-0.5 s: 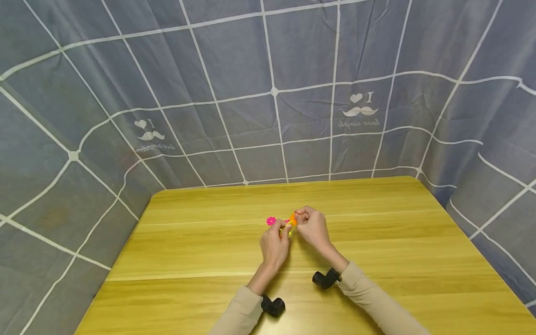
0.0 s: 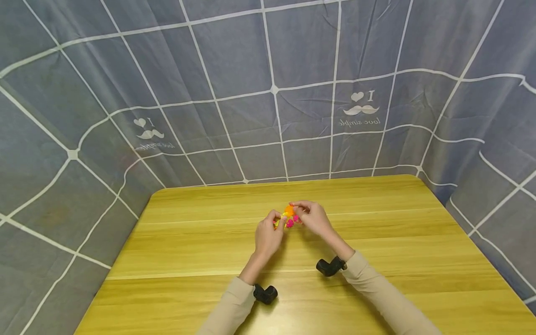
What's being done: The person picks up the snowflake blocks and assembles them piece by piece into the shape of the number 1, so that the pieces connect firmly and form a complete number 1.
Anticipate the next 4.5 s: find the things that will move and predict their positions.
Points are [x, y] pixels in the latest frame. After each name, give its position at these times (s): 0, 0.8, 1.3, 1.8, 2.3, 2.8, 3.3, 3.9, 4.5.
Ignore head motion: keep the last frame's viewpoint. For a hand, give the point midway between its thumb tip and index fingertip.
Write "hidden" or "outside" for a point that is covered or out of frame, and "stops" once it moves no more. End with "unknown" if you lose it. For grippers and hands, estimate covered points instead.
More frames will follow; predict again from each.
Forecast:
multicolored snowflake block chain: [283, 220] [268, 219] [271, 223] [270, 223] [271, 223] [278, 223] stops
left hand: [282, 219] [267, 213] [273, 221] [273, 220] [274, 220] [279, 221] [280, 222] stops
right hand: [289, 207] [296, 216] [295, 221] [296, 222] [293, 216] [288, 208] stops

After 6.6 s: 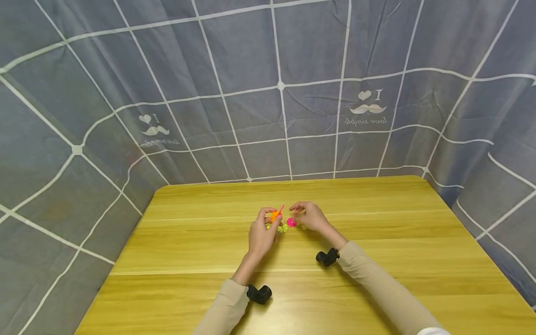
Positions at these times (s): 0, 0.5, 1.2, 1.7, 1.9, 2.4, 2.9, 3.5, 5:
pink snowflake block: [291, 222] [291, 222] [295, 218] [296, 213] [296, 208] [293, 204] [292, 207] [291, 207] [275, 205]
right hand: [289, 216] [286, 221] [289, 220] [291, 212] [291, 206] [289, 202] stops

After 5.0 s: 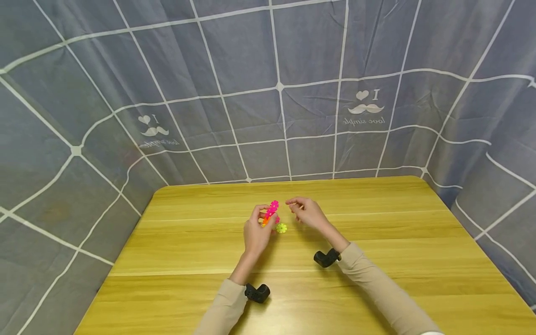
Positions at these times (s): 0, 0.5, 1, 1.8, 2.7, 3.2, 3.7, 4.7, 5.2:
multicolored snowflake block chain: [265, 221] [253, 223] [251, 220] [253, 221] [259, 221] [264, 221] [267, 222] stops
pink snowflake block: [271, 211] [259, 212] [258, 213] [259, 212] [265, 213] [270, 213] [274, 213] [274, 219] [272, 218]
pink snowflake block: [275, 205] [264, 206] [265, 206] [266, 206] [271, 208] [277, 208] [280, 209] stops
yellow snowflake block: [281, 228] [281, 228] [281, 227] [283, 229] [289, 213] [287, 200] [286, 200] [286, 207] [285, 205]
left hand: [271, 212] [260, 212] [260, 211] [263, 209] [269, 212] [274, 212] [276, 212] [281, 218] [280, 217]
right hand: [285, 205] [281, 221] [277, 228] [280, 232] [284, 213] [284, 197] [282, 197] [281, 205] [281, 205]

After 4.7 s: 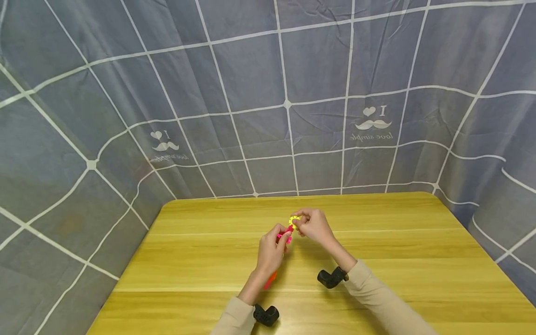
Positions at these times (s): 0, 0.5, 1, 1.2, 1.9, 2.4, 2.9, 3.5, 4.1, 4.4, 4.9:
multicolored snowflake block chain: [277, 242] [276, 240] [279, 244] [278, 244] [266, 238] [265, 234] [265, 232] [265, 231] [266, 230] [268, 233] [271, 240]
pink snowflake block: [288, 230] [287, 229] [288, 230] [287, 230] [274, 223] [273, 222] [272, 222] [271, 223] [273, 225] [277, 228] [282, 229]
yellow snowflake block: [294, 222] [293, 221] [292, 223] [292, 222] [278, 216] [277, 215] [278, 214] [278, 214] [277, 217] [280, 218] [284, 220]
pink snowflake block: [282, 235] [282, 235] [282, 235] [282, 235] [282, 235] [282, 235] [280, 235] [283, 234] [291, 221] [294, 215] [294, 210]
left hand: [288, 234] [287, 233] [290, 233] [288, 232] [274, 223] [274, 219] [275, 219] [274, 219] [273, 220] [276, 222] [281, 222]
right hand: [289, 221] [288, 220] [290, 218] [292, 216] [289, 219] [280, 227] [278, 233] [280, 234] [289, 222] [291, 214] [292, 207]

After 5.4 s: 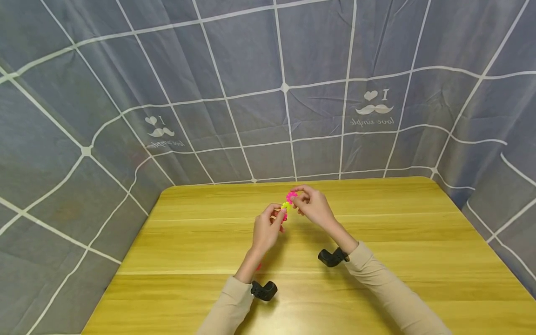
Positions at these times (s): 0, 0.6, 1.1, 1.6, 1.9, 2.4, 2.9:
multicolored snowflake block chain: [273, 221] [282, 219] [285, 220] [283, 230] [286, 225] [297, 223] [301, 226]
pink snowflake block: hidden hidden hidden [287, 220] [290, 215] [299, 214] [303, 216]
pink snowflake block: [284, 216] [286, 215] [288, 215] [289, 212] [294, 208] [302, 206] [303, 210]
yellow snowflake block: [285, 207] [288, 205] [289, 206] [292, 202] [297, 198] [304, 197] [305, 201]
pink snowflake block: [291, 197] [292, 197] [292, 197] [295, 194] [299, 189] [307, 190] [307, 195]
left hand: [283, 210] [285, 210] [287, 210] [285, 206] [281, 215] [286, 236] [293, 245]
right hand: [289, 195] [289, 195] [290, 196] [292, 192] [298, 188] [305, 187] [304, 193]

